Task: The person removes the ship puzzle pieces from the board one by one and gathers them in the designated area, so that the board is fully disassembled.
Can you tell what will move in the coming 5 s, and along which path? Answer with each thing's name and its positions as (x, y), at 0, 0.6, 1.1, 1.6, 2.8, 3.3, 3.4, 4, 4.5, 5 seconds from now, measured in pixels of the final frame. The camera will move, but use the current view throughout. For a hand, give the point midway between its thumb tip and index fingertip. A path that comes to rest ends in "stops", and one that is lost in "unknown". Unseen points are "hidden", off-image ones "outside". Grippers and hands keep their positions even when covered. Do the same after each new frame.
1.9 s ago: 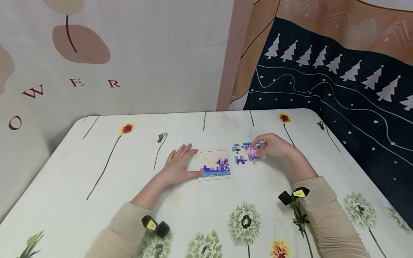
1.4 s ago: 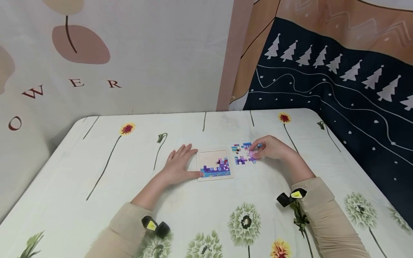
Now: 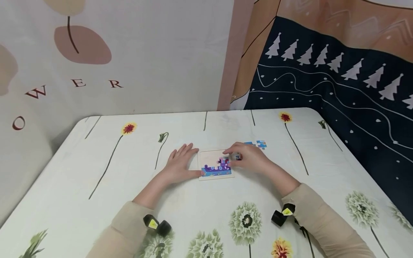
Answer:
purple edge puzzle piece: (225, 162) (224, 162) (224, 161) (224, 161) (231, 153) (250, 148) (253, 147) (265, 152) stops
right hand: (220, 159) (217, 163) (217, 163) (217, 162) (226, 153) (243, 147) (247, 146) (260, 152) stops

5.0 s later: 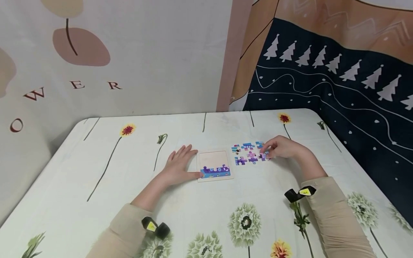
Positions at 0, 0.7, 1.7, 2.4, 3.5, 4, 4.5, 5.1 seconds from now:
blue corner puzzle piece: (205, 173) (205, 173) (205, 173) (205, 173) (205, 173) (206, 173) (211, 168) (234, 167)
right hand: (259, 155) (259, 155) (220, 157) (205, 170) (200, 172) (200, 170) (205, 164) (228, 164)

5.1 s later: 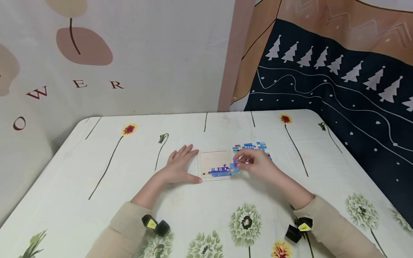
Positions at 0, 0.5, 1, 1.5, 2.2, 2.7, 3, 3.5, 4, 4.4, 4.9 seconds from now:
blue corner puzzle piece: (235, 167) (244, 171) stops
right hand: (229, 163) (238, 168) (238, 169) (238, 170) (230, 167) (217, 170) (213, 171) (212, 173) (213, 173) (213, 172) (216, 167)

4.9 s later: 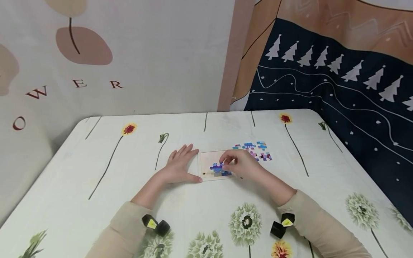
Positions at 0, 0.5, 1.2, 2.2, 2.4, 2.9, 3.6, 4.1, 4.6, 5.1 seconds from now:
blue and purple hull puzzle piece: (217, 168) (229, 166) (254, 166) (258, 171) stops
right hand: (216, 166) (229, 163) (253, 165) (256, 170) (255, 170) (244, 166) (220, 168) stops

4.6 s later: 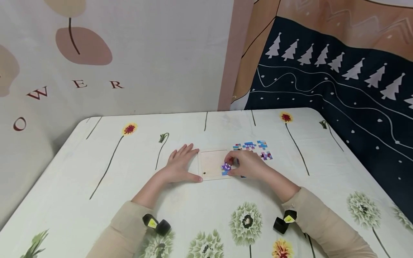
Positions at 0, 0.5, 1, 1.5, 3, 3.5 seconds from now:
corner puzzle piece with life ring: (226, 169) (226, 169) (229, 167) (243, 164) (274, 167) (273, 167)
right hand: (221, 170) (222, 168) (225, 164) (238, 162) (269, 163) (268, 164)

